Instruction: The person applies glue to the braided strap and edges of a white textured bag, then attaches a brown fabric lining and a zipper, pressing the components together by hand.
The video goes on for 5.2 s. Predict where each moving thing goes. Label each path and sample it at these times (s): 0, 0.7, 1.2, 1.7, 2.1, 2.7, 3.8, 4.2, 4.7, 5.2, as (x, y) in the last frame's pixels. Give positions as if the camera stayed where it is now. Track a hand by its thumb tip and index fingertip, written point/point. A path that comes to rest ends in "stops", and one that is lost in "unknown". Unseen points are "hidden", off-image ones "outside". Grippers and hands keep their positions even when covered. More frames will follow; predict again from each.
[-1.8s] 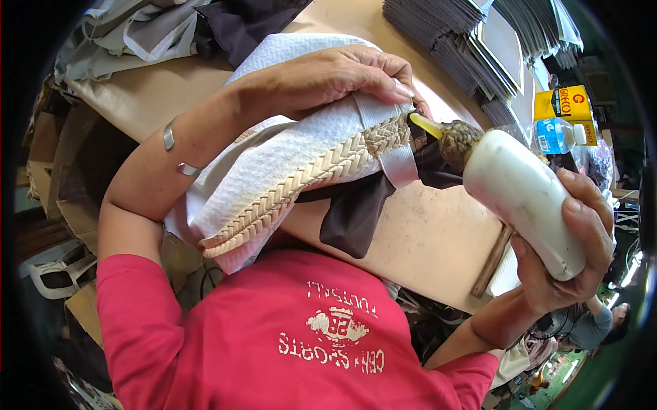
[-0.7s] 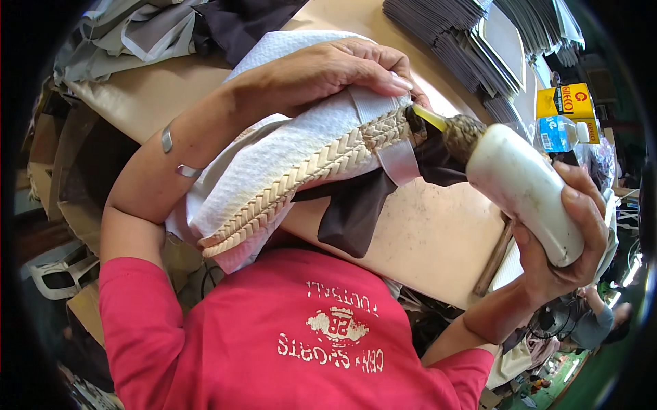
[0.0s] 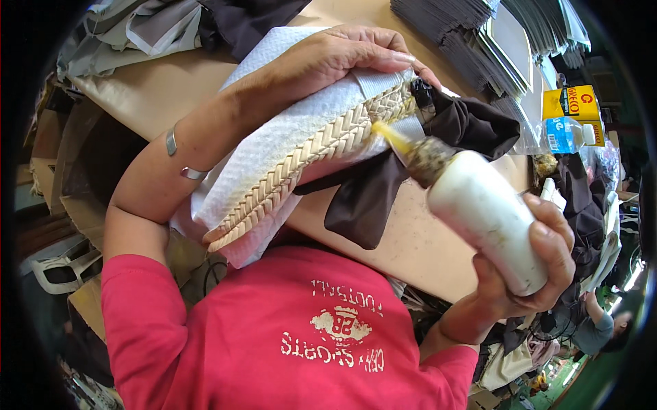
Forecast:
white glue bottle with yellow nozzle: (480, 213) (365, 104) (480, 200) (440, 216) (412, 228) (476, 199) (437, 209) (385, 237) (426, 225) (475, 207)
white textured bag with braided strap and brown lining: (308, 143) (280, 160) (299, 147) (303, 151) (301, 150) (304, 152) (301, 150) (299, 148) (303, 150) (305, 152)
right hand: (464, 253)/(540, 225) (409, 165)/(424, 106) (481, 241)/(535, 198) (433, 257)/(491, 231) (414, 270)/(467, 246) (463, 228)/(521, 217) (432, 250)/(492, 227) (406, 276)/(451, 255) (428, 254)/(477, 243) (462, 236)/(519, 220)

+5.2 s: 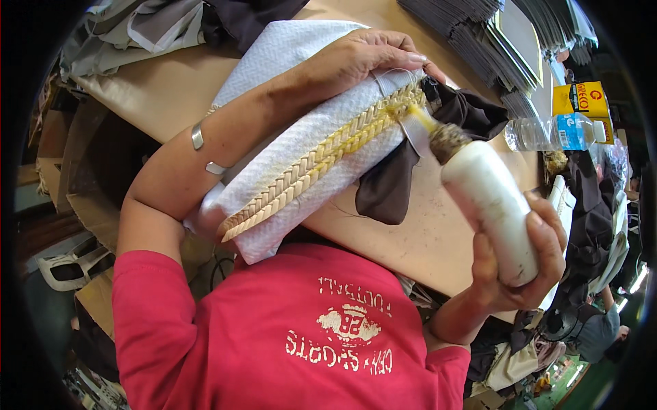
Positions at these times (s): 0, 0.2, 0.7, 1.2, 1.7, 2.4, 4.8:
white glue bottle with yellow nozzle: (490, 205) (473, 209) (521, 205) (487, 210) stops
white textured bag with braided strap and brown lining: (313, 146) (314, 145) (320, 145) (310, 137) (312, 115) (396, 12) hidden
left hand: (421, 60)/(421, 71) (416, 58)/(415, 70) (422, 66)/(426, 79) (327, 40)/(333, 4) (326, 20)/(319, 18) unknown
right hand: (475, 235)/(533, 220) (469, 229)/(530, 218) (536, 235)/(525, 206) (482, 229)/(501, 224) (364, 250)/(374, 225) (464, 225)/(445, 138) (362, 149)/(357, 117)

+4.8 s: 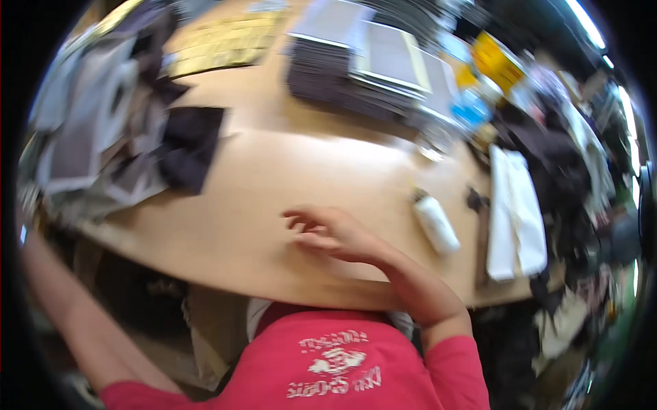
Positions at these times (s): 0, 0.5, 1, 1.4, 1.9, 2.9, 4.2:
white textured bag with braided strap and brown lining: (514, 213) (514, 213) (513, 228) (566, 229) (462, 154) (302, 273) (286, 219)
right hand: (301, 238)/(290, 214) (521, 197)/(538, 185) (529, 223)/(540, 227) (597, 254)/(595, 246) (545, 196)/(541, 168) (455, 182)/(424, 129) (430, 178)/(420, 160)

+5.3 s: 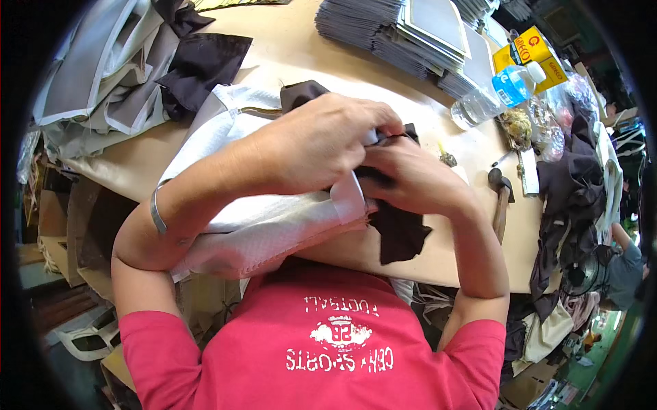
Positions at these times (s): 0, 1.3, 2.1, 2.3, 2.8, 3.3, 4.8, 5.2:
white glue bottle with yellow nozzle: (455, 171) (455, 171) (455, 171) (455, 171) (472, 194) (497, 167) (423, 212) (434, 225)
white textured bag with braided strap and brown lining: (277, 205) (257, 213) (270, 228) (267, 213) (253, 208) hidden (265, 218) (265, 219)
left hand: (356, 148)/(396, 131) (346, 173)/(370, 172) (346, 214)/(378, 182) (337, 199)/(360, 157) (318, 208)/(357, 150) unknown
right hand: (364, 198)/(352, 170) (390, 173)/(392, 141) (382, 143)/(400, 109) (424, 161)/(437, 120) (467, 209)/(488, 185) (514, 190)/(502, 160) (445, 246)/(454, 215) (446, 253)/(453, 225)

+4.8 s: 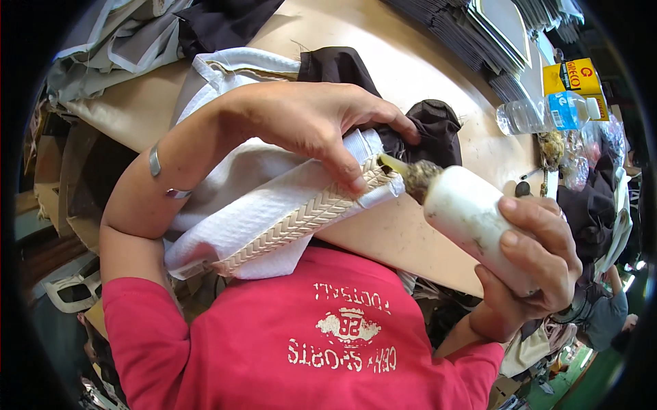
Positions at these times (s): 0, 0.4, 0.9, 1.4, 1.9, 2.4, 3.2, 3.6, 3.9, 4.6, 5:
white glue bottle with yellow nozzle: (478, 223) (485, 240) (501, 239) (482, 242) (475, 223) (486, 232) (462, 230) (441, 253) (422, 266) (425, 259) (452, 244)
left hand: (363, 196)/(411, 141) (360, 195)/(411, 142) (353, 194)/(408, 143) (346, 175)/(400, 138) (348, 170)/(403, 138) (348, 168)/(403, 138) (355, 141)/(401, 118) stops
right hand: (490, 265)/(519, 241) (488, 272)/(515, 252) (505, 286)/(541, 251) (486, 280)/(523, 257) (486, 278)/(525, 239) (485, 280)/(523, 248) (462, 267)/(498, 260) (455, 287)/(478, 286) (428, 302)/(443, 308) (433, 296)/(455, 297) (457, 267)/(481, 271)

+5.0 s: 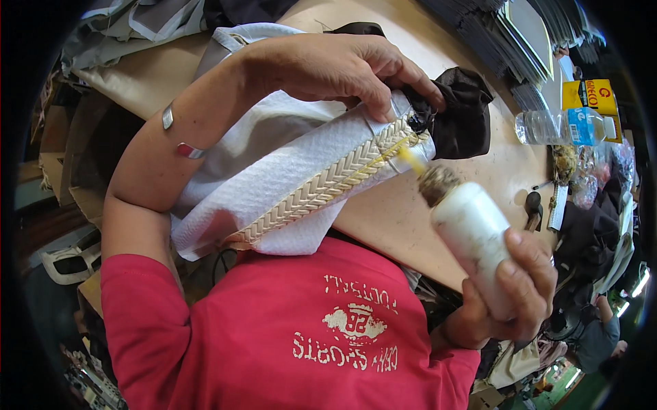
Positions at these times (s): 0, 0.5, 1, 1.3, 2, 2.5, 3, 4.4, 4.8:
white glue bottle with yellow nozzle: (475, 238) (459, 246) (475, 218) (439, 247) (448, 257) (394, 270) (442, 262) (440, 260) (500, 183)
white textured bag with braided strap and brown lining: (300, 159) (301, 161) (300, 160) (301, 159) (306, 160) (304, 160) (306, 159) (309, 155) (317, 175)
left hand: (383, 126)/(430, 111) (383, 126)/(429, 117) (381, 123)/(427, 114) (383, 124)/(428, 115) (387, 125)/(431, 116) (386, 125)/(430, 114) (390, 121)/(436, 113) (384, 128)/(428, 111) (384, 170)/(418, 146)
right hand: (475, 264)/(501, 268) (475, 278)/(489, 280) (485, 252)/(495, 261) (438, 291)/(458, 296) (435, 301)/(454, 300) (419, 292)/(419, 314) (446, 301)/(464, 307) (448, 301)/(496, 268) (506, 199)/(517, 186)

